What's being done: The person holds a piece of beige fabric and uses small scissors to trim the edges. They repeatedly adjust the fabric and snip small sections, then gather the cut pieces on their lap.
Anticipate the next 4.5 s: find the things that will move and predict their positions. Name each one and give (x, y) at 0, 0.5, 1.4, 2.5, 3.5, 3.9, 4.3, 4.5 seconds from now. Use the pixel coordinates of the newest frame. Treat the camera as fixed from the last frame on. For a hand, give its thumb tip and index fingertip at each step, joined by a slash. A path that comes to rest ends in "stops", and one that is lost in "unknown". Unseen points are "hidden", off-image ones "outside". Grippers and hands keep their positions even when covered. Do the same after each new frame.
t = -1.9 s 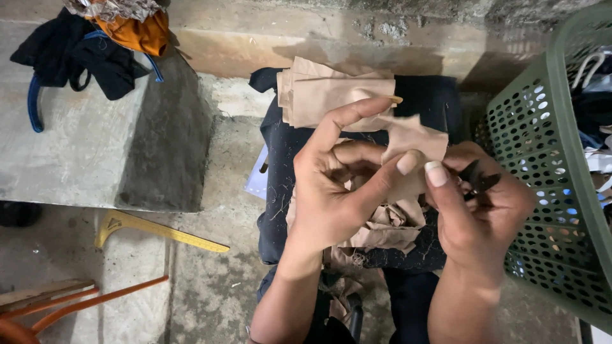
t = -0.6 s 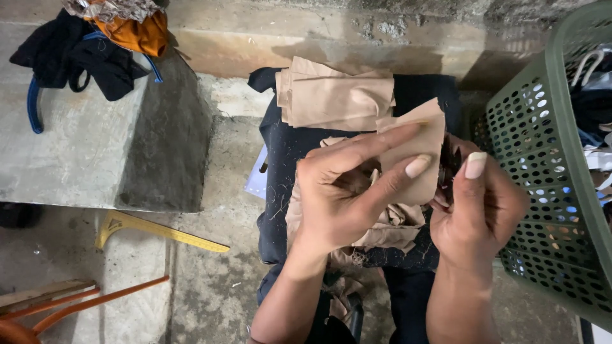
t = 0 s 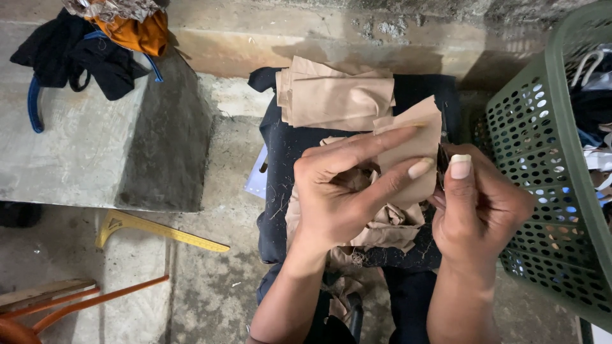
beige fabric strip: (413, 151) (415, 147) (409, 190) (388, 175) (388, 170) stops
small dark thread snips: (443, 170) (445, 173) (464, 185) (470, 180) (441, 172) (437, 171) stops
left hand: (423, 170)/(410, 128) (422, 162)/(413, 131) (419, 181)/(426, 151) (417, 168)/(413, 176) (414, 171)/(415, 164) (412, 170)/(407, 165) (414, 169)/(410, 163) (415, 169)/(412, 161)
right hand: (454, 159)/(438, 200) (462, 162)/(445, 209) (433, 173)/(433, 180) (433, 164)/(428, 171) (449, 162)/(423, 151) (447, 160)/(426, 177) (447, 159)/(435, 186) (446, 159)/(437, 194)

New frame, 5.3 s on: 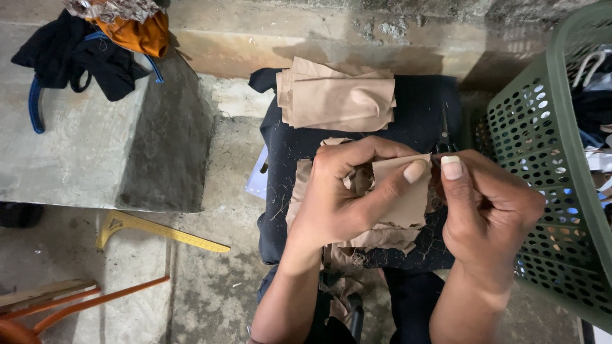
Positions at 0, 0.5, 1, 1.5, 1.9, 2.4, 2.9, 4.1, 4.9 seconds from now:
beige fabric strip: (406, 196) (405, 195) (404, 176) (400, 155) (403, 155) (418, 145) (422, 145) (399, 141) (402, 146)
small dark thread snips: (437, 170) (452, 173) (469, 184) (462, 180) (463, 178) (476, 188) (484, 194) (462, 189) (450, 182)
left hand: (419, 170)/(421, 162) (418, 170)/(422, 159) (408, 163)/(411, 137) (412, 165)/(417, 139) (413, 166)/(420, 144) (404, 139)/(402, 141) (416, 159)/(393, 178) (403, 153)/(396, 131) (408, 165)/(385, 124)
right hand: (445, 157)/(461, 211) (466, 159)/(435, 164) (425, 170)/(446, 172) (416, 172)/(429, 152) (412, 166)/(427, 153) (426, 166)/(439, 171) (431, 178)/(445, 183) (416, 170)/(422, 175) (494, 181)/(432, 160)

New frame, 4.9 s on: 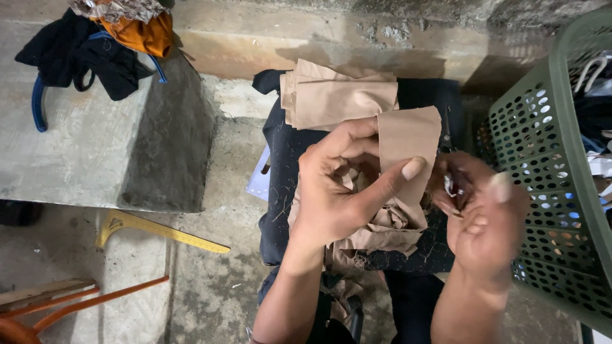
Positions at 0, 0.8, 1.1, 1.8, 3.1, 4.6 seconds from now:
small dark thread snips: (455, 185) (451, 172) (450, 172) (451, 167) (453, 164) (485, 178)
left hand: (414, 168)/(392, 126) (426, 172)/(407, 133) (425, 168)/(407, 132) (427, 166)/(409, 136) (429, 164)/(408, 136) (424, 164)/(399, 126)
right hand: (500, 185)/(437, 163) (466, 165)/(450, 210) (463, 164)/(458, 212) (461, 161)/(451, 206) (464, 160)/(451, 208) (458, 169)/(449, 187)

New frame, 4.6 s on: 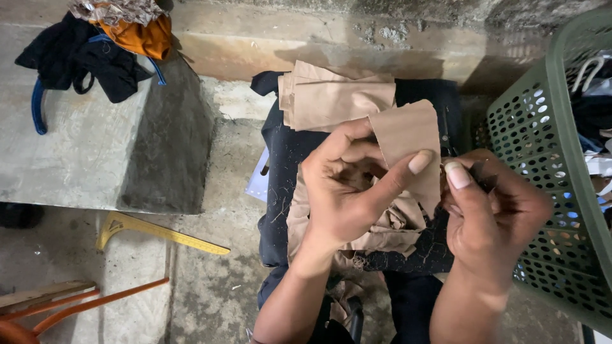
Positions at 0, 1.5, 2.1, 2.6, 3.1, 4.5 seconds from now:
beige fabric strip: (409, 145) (407, 142) (417, 149) (407, 131) (417, 139) (430, 177)
small dark thread snips: (480, 178) (468, 182) (480, 181) (467, 183) (471, 184) (493, 180)
left hand: (419, 164)/(394, 126) (416, 160)/(391, 120) (431, 175)/(406, 120) (408, 152)/(374, 104) (425, 178)/(408, 117) (397, 177)/(411, 153)
right hand: (454, 169)/(445, 187) (439, 177)/(437, 186) (450, 173)/(445, 192) (434, 170)/(439, 195) (439, 170)/(435, 187) (456, 163)/(449, 195)

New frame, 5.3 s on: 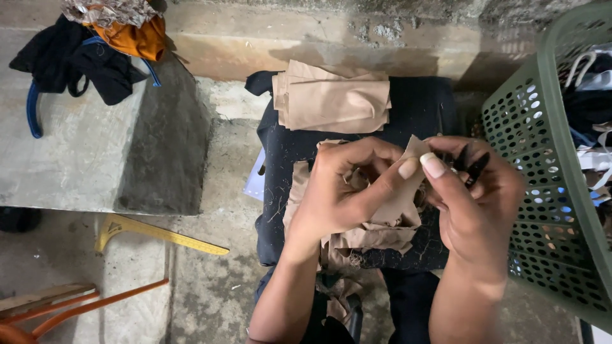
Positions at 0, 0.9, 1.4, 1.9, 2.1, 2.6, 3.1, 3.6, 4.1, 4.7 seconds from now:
beige fabric strip: (402, 186) (431, 204) (430, 174) (418, 172) (380, 194) (298, 226) (293, 236) stops
small dark thread snips: (469, 166) (599, 182) outside (595, 160) (498, 144) (314, 164) (365, 181) (373, 239) (371, 249) (409, 246)
beige fabric strip: hidden hidden hidden hidden hidden hidden hidden (343, 242) (347, 231) (368, 235)
left hand: (411, 167)/(409, 169) (389, 228)/(381, 216) (340, 171)/(331, 156) (325, 166)/(292, 202) (311, 217)/(308, 226) (297, 259)/(294, 253) (290, 251)/(283, 241) (326, 237)/(328, 231) (342, 236)/(343, 233) (363, 252)/(346, 227)
right hand: (432, 161)/(433, 151) (524, 153)/(531, 162) (577, 154)/(588, 158) (539, 131)/(548, 137) (460, 124)/(469, 122) (305, 166)/(303, 160) (348, 179)/(352, 175) (357, 224)/(358, 220) (345, 246)/(350, 238) (395, 227)/(402, 244)

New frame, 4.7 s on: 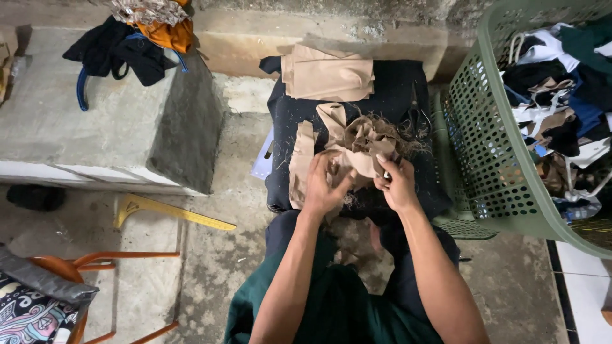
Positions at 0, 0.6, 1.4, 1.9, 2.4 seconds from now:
small dark thread snips: (389, 170) (387, 164) (403, 135) (407, 112) (423, 110)
beige fabric strip: (358, 162) (356, 167) (364, 130) (362, 96) (371, 117)
left hand: (354, 172)/(340, 157) (354, 171)/(353, 172) (364, 123)/(369, 124) (363, 85)/(368, 80) (373, 101)/(373, 93)
right hand: (378, 156)/(383, 169) (361, 169)/(368, 155) (363, 118)/(383, 150) (368, 110)/(379, 126) (394, 104)/(391, 107)

